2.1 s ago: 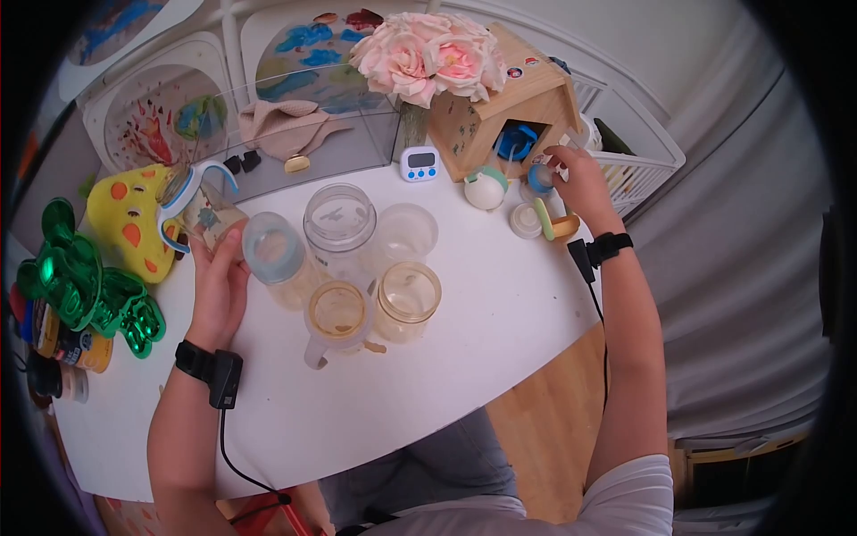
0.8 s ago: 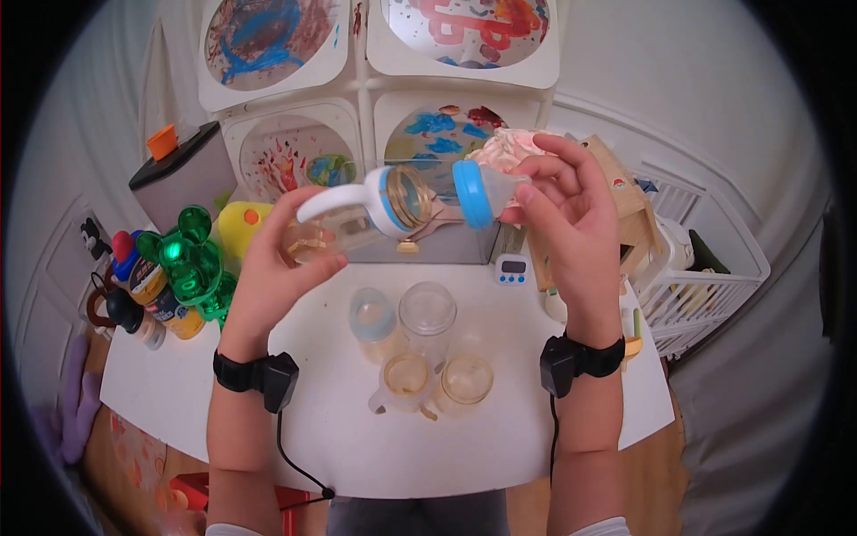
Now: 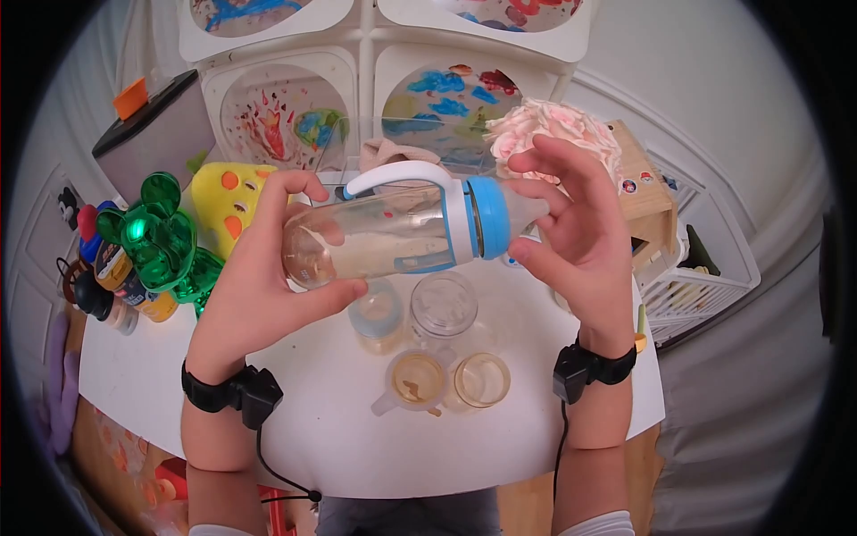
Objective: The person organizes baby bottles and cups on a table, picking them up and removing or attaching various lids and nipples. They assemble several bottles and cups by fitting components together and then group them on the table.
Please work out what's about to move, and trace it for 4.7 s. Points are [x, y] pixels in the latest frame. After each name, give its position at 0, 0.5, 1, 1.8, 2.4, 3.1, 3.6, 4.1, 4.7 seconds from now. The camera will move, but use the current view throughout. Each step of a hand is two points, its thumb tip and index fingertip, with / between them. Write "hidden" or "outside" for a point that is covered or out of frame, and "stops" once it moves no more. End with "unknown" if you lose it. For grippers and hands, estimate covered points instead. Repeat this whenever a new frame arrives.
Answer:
baby bottle with blue and white handles: [375, 234] [383, 231] [385, 223] [391, 215] [386, 211] [375, 217] [392, 223] [415, 407] [321, 385]
blue collar with nipple: [501, 216] [508, 215] [500, 213] [499, 219] [500, 223] [500, 234] [538, 225] [513, 343] [293, 380]
left hand: [358, 287]/[333, 205] [358, 268]/[339, 211] [370, 266]/[347, 182] [334, 216]/[341, 161] [273, 174]/[338, 182] [301, 196]/[321, 160] [329, 244]/[323, 160] [424, 453]/[416, 295] [323, 414]/[290, 353]
right hand: [510, 255]/[540, 140] [513, 246]/[538, 136] [498, 231]/[520, 146] [495, 221]/[508, 162] [485, 260]/[494, 180] [473, 273]/[490, 188] [505, 275]/[524, 173] [510, 397]/[535, 158] [475, 322]/[458, 221]

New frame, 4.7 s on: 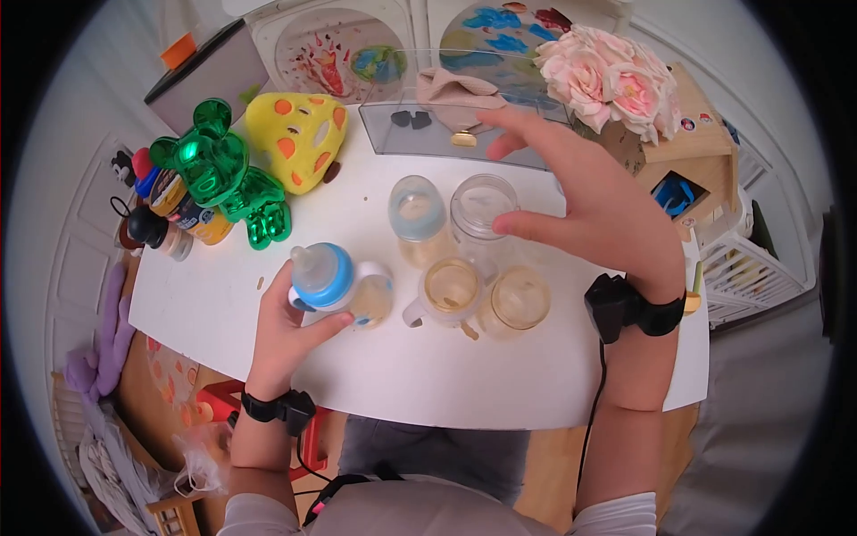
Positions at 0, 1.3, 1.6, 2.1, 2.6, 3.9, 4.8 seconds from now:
baby bottle with blue and white handles: [356, 292] [386, 299] stops
blue collar with nipple: [319, 271] [365, 265] stops
tall clear printed bottle: [483, 221] [484, 214] [498, 179] [463, 154] [475, 162] [458, 154] [471, 154]
green and white straw lid: hidden hidden hidden [634, 227] [634, 227] [627, 229] [565, 43]
left hand: [351, 319]/[327, 257] [359, 322]/[352, 270] [334, 247]/[351, 215] [409, 177]/[443, 131] [442, 219]/[465, 165] [439, 198]/[459, 153] [436, 194]/[451, 146]
right hand: [511, 224]/[489, 114] [511, 222]/[485, 96] [533, 191]/[520, 62] [476, 157]/[499, 81] [480, 156]/[517, 104] [638, 243]/[620, 222] [554, 80]/[560, 5]

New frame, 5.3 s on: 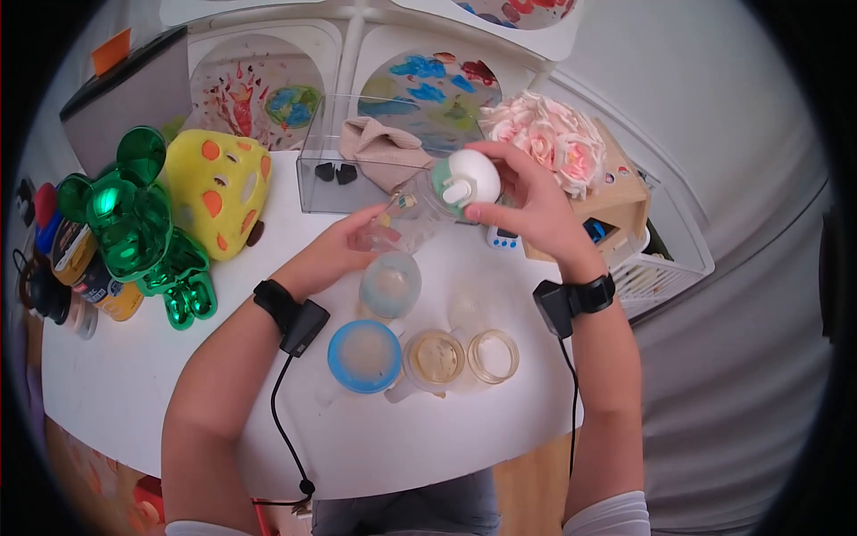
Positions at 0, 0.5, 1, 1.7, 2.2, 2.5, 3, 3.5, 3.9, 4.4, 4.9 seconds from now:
tall clear printed bottle: [408, 214] [414, 218] [409, 226] [415, 230] [408, 228] [405, 227] [404, 230] [404, 236] [407, 243] [407, 233] [403, 229]
green and white straw lid: [466, 181] [483, 194] [482, 209] [489, 220] [483, 213] [482, 213] [482, 218] [482, 223] [486, 239] [484, 221] [478, 214]
left hand: [385, 259]/[394, 207] [385, 257]/[390, 210] [380, 235]/[387, 208] [376, 228]/[384, 210] [369, 215]/[380, 209] [352, 205]/[382, 230] [352, 203]/[379, 230] [353, 206]/[381, 232] [367, 224]/[379, 218] [355, 205]/[381, 223] [356, 206]/[377, 221]
right hand: [470, 208]/[472, 148] [486, 223]/[485, 163] [496, 236]/[484, 177] [476, 217]/[484, 196] [483, 238]/[482, 182] [488, 243]/[476, 190] [500, 238]/[476, 197] [493, 250]/[479, 195] [470, 232]/[486, 203] [480, 242]/[487, 191] [484, 252]/[487, 177]

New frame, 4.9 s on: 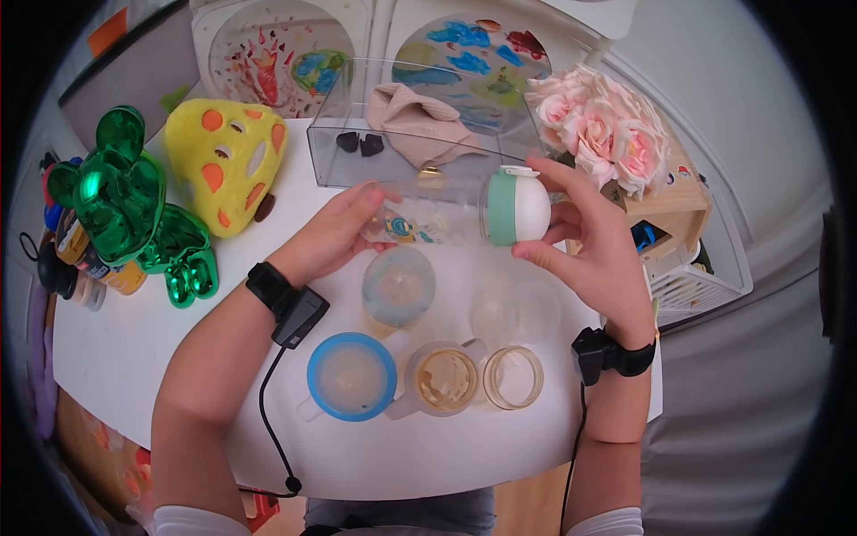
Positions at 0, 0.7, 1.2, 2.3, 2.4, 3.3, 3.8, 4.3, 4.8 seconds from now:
green and white straw lid: [517, 205] [515, 209] [509, 211] [514, 224] [515, 222] [516, 222] [519, 200] [524, 202] [517, 204]
left hand: [372, 184]/[400, 202] [363, 172]/[401, 218] [364, 171]/[402, 216] [363, 177]/[403, 217] [362, 175]/[405, 214] [372, 190]/[400, 193] [371, 189]/[405, 188] [383, 209]/[405, 186] [375, 187]/[405, 192]
right hand: [519, 254]/[532, 161] [530, 239]/[514, 182] [524, 251]/[522, 172] [524, 267]/[534, 179] [527, 267]/[534, 183] [530, 204]/[537, 186] [525, 215]/[545, 222] [530, 198]/[553, 190] [539, 242]/[551, 191]

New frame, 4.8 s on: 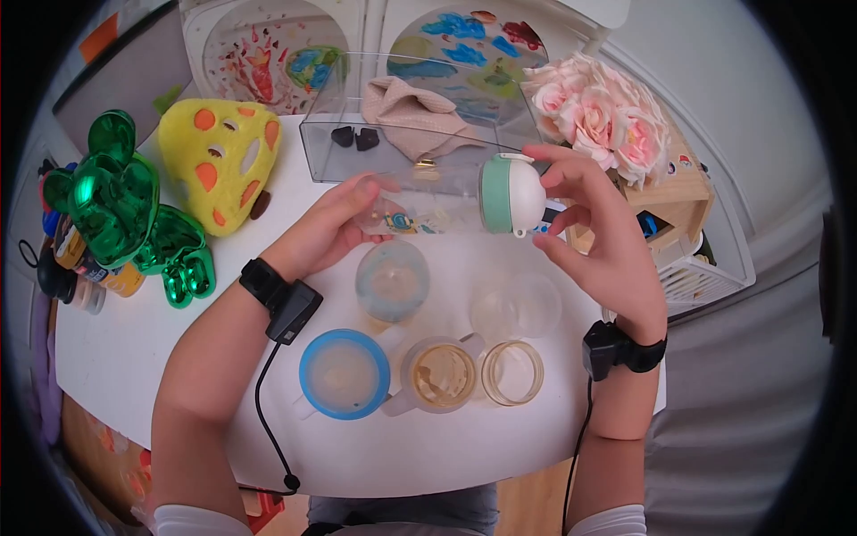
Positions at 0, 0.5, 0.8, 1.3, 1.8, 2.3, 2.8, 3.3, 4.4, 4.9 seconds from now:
tall clear printed bottle: [424, 200] [423, 205] [425, 208] [422, 201] [423, 205] [424, 205] [422, 203] [422, 201] [449, 220] [445, 263]
green and white straw lid: [513, 194] [510, 205] [513, 211] [510, 201] [512, 204] [514, 205] [511, 204] [508, 206] [540, 190] [501, 232]
left hand: [369, 180]/[400, 186] [368, 178]/[402, 188] [369, 181]/[400, 183] [365, 168]/[406, 189] [365, 168]/[406, 190] [373, 186]/[401, 184] [369, 168]/[406, 186] [369, 170]/[400, 169] [387, 208]/[421, 187] [399, 226]/[425, 234]
right hand: [537, 234]/[548, 181] [524, 202]/[539, 189] [526, 189]/[526, 197] [540, 187]/[535, 186] [515, 217]/[529, 168] [517, 192]/[531, 185] [523, 216]/[536, 166] [510, 254]/[511, 168] [529, 221]/[541, 147] [484, 274]/[509, 181]

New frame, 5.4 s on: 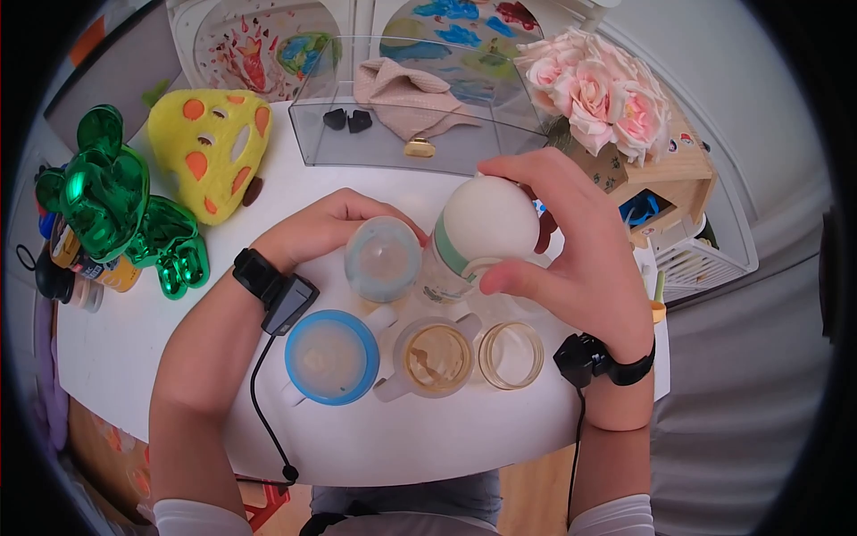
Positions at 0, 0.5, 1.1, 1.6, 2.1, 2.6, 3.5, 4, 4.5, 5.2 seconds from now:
amber bottle with white handles: [434, 356] [434, 356] [434, 356] [440, 369] [428, 384] [493, 397] [503, 158] [449, 162] [416, 150] [422, 153]
left hand: [396, 244]/[420, 240] [394, 248]/[408, 248] [394, 237]/[411, 237] [394, 236]/[413, 235] [393, 245]/[415, 240] [390, 243]/[404, 235] [396, 202]/[414, 179] [408, 207]/[415, 159] [386, 189]/[402, 168] [392, 183]/[413, 174]
right hand: [472, 284]/[493, 174] [479, 296]/[496, 177] [453, 451]/[419, 387] [457, 411]/[418, 351] [463, 389]/[437, 354] [543, 438]/[536, 313] [540, 175]/[567, 108] [506, 186]/[520, 123] [627, 232]/[617, 195] [624, 311]/[619, 265]

